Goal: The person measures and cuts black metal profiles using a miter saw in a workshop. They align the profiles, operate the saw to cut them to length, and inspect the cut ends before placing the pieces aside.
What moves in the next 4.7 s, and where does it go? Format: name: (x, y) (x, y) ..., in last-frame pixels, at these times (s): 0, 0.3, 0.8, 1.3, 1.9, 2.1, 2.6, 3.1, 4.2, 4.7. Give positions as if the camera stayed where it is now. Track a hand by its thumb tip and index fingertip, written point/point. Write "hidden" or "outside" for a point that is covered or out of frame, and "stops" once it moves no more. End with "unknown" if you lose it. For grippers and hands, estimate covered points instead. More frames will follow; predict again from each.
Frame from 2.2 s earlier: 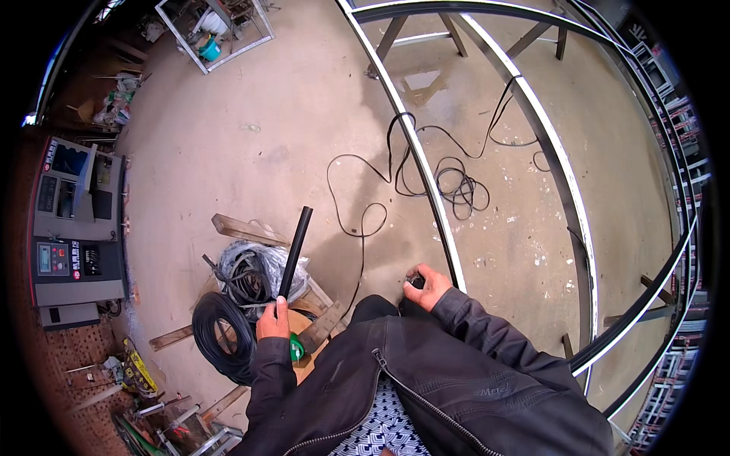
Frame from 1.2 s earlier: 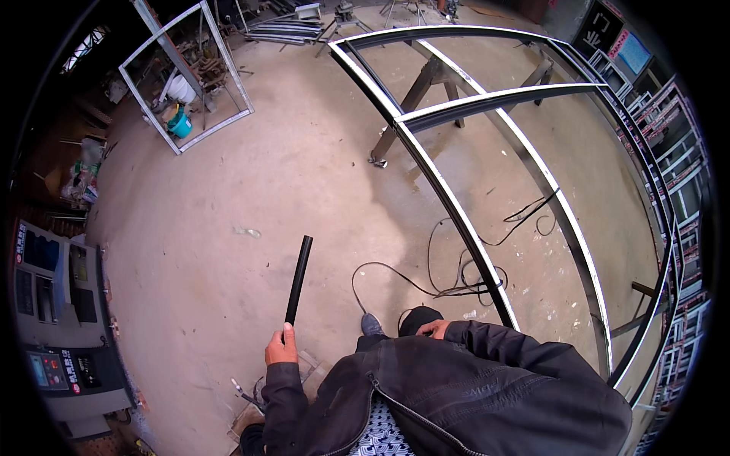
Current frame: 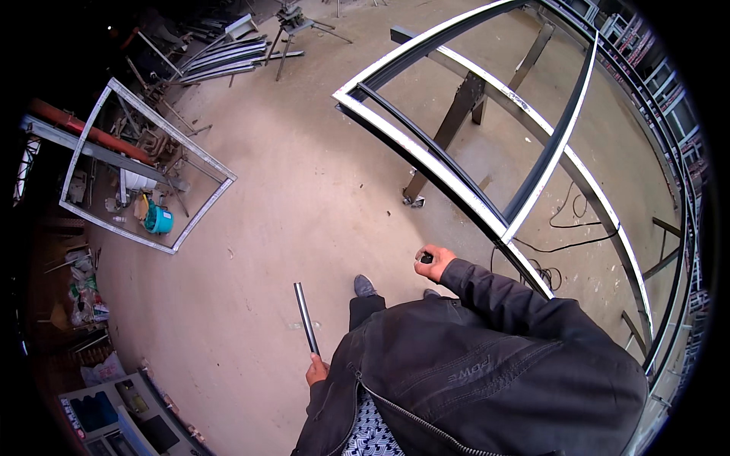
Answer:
black metal profile: (311, 340) (255, 295) (262, 264) (245, 213) (240, 183) (242, 186) (246, 163) (237, 155) (222, 116) (200, 109)
black metal profile: (431, 142) (431, 142) (431, 142) (431, 142) (431, 142) (431, 142) (408, 130) (429, 118) (273, 36) (229, 36)
black tape measure: (425, 258) (394, 223) (402, 75) (394, 58) (395, 52) stops
left hand: (310, 351)/(326, 366) (253, 308)/(268, 327) (256, 273)/(266, 296) (239, 218)/(249, 243) (234, 186)/(238, 210) (235, 190)/(239, 214) (236, 172)/(239, 194) (228, 163)/(233, 185) (208, 128)/(222, 146) (189, 121)/(205, 135)
right hand: (415, 266)/(419, 260) (380, 230)/(388, 228) (389, 79)/(405, 84) (387, 65)/(400, 60) (392, 61)/(409, 47) (397, 91)/(411, 95) (395, 128)/(411, 134) (415, 118)/(431, 122) (273, 60)/(265, 49) (238, 54)/(235, 37)

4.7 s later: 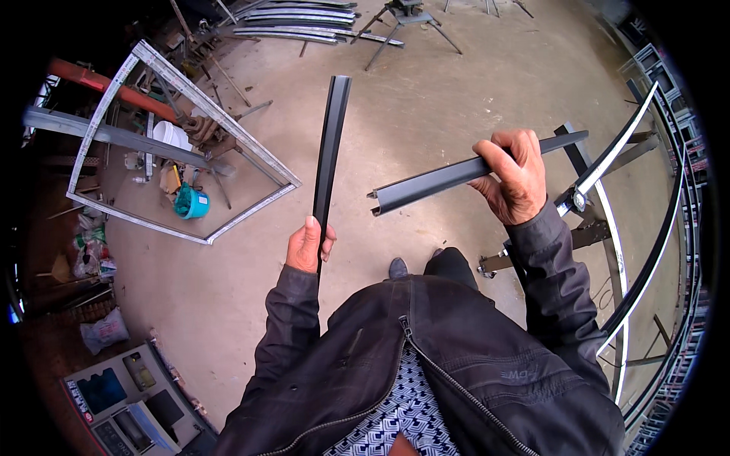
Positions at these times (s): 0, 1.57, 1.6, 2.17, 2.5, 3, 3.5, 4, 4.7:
black metal profile: (324, 188) outside outside outside outside outside outside outside outside
black metal profile: (485, 165) outside outside (551, 15) (561, 21) (577, 21) (597, 23) (605, 23) (606, 18)
left hand: (308, 218)/(331, 238) outside outside outside outside outside outside outside outside
right hand: (464, 181)/(477, 149) outside outside (608, 28)/(602, 30) (619, 35)/(614, 40) (628, 34)/(625, 38) (635, 33)/(631, 35) unknown

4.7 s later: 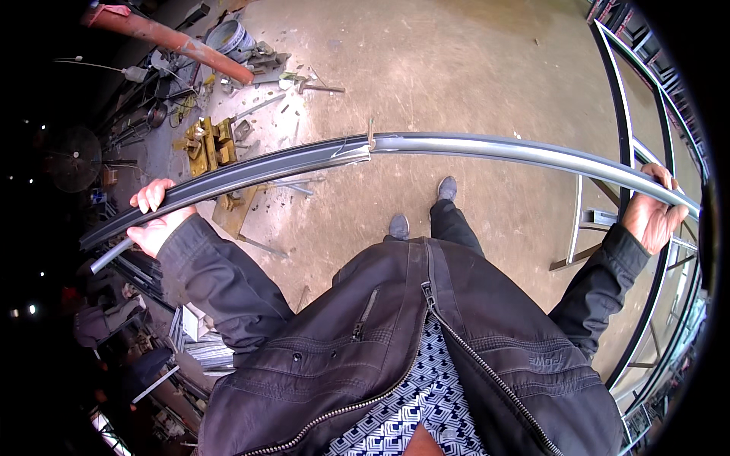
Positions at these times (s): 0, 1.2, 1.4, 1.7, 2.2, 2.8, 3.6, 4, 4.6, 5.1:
black metal profile: (219, 182) outside outside outside outside outside outside outside outside outside
black metal profile: (547, 156) outside outside outside outside hidden outside outside outside outside
left hand: (124, 230)/(136, 205) outside outside outside outside outside outside outside outside outside

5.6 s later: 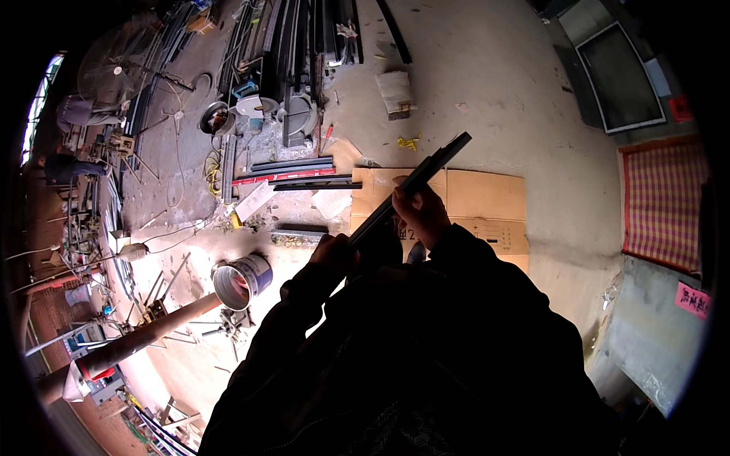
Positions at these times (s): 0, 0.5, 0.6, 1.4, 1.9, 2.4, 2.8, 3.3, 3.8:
black metal profile: (390, 205) (350, 112) (340, 100) (310, 80) (284, 78) (251, 132) (247, 130) (261, 142) (261, 136)
black metal profile: (401, 196) (360, 105) (350, 93) (317, 75) (290, 74) (250, 134) (248, 131) (262, 142) (261, 137)
left hand: (356, 254)/(346, 248) (333, 159)/(326, 159) (325, 149)/(318, 150) (319, 109)/(307, 113) (299, 101)/(291, 101) (265, 121)/(261, 123) (247, 124)/(250, 125) (261, 136)/(262, 138) (253, 131)/(262, 133)
right hand: (393, 193)/(395, 191) (340, 92)/(346, 102) (328, 82)/(329, 86) (302, 70)/(299, 71) (280, 49)/(277, 52) (296, 59)/(294, 61) (327, 71)/(327, 71) (323, 93)/(322, 94) (321, 92)/(318, 93)

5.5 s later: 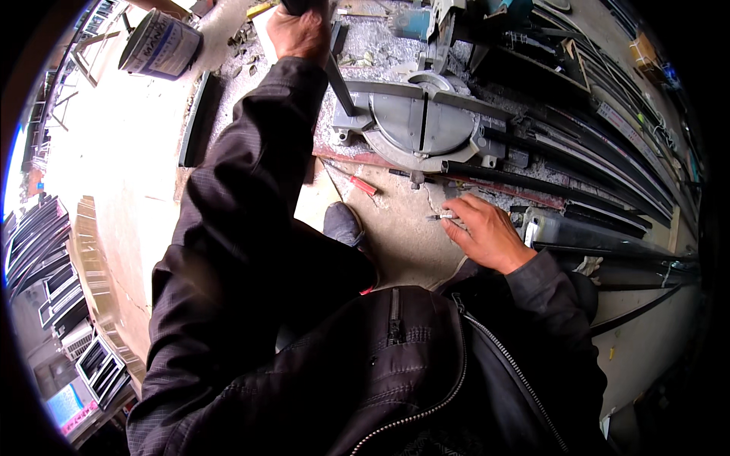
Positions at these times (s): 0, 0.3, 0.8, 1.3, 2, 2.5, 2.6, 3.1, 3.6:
black metal profile: (314, 34) (317, 38) (316, 38) (377, 32) (364, 50) (374, 54) (380, 51) (402, 56) (419, 68)
black metal profile: (311, 36) (315, 40) (314, 41) (382, 38) (370, 63) (380, 67) (386, 63) (408, 67) (424, 80)
left hand: outside/(322, 3) outside/(327, 6) outside (376, 45)/(358, 38) (352, 51)/(338, 41) (372, 64)/(355, 38) (375, 62)/(359, 36) (389, 71)/(374, 41) (405, 84)/(389, 51)
right hand: (448, 225)/(450, 208) (448, 225)/(450, 208) (448, 223)/(451, 206) (469, 135)/(477, 113) (488, 78)/(508, 51) (504, 101)/(540, 56) (520, 95)/(547, 47) (561, 97)/(573, 32) (582, 130)/(591, 56)

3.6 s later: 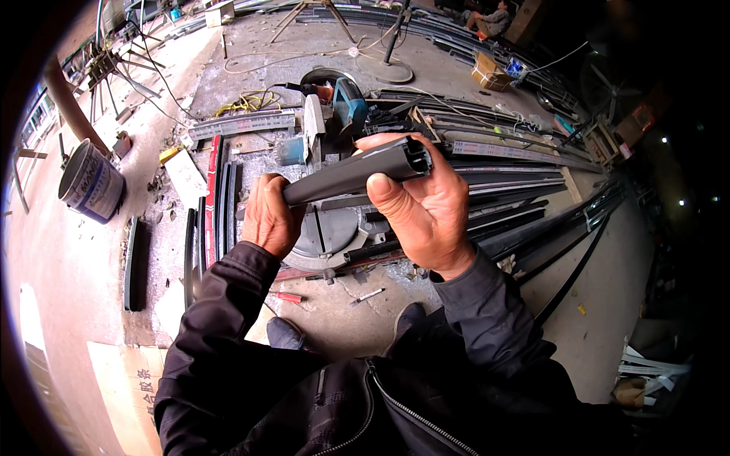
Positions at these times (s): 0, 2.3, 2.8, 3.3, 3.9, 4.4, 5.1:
black metal profile: (306, 188) (290, 174) (302, 166) (292, 172) (318, 151) (331, 167) (339, 170)
black metal profile: (310, 194) (294, 175) (306, 167) (296, 173) (323, 154) (337, 173) (344, 177)
left hand: (299, 201)/(285, 181) (313, 166)/(312, 154) (315, 166)/(316, 151) (315, 167)/(315, 145) (318, 186)/(305, 175) (319, 202)/(304, 186) (318, 205)/(304, 187)
right hand: (368, 182)/(370, 149) (282, 73)/(286, 78) unknown

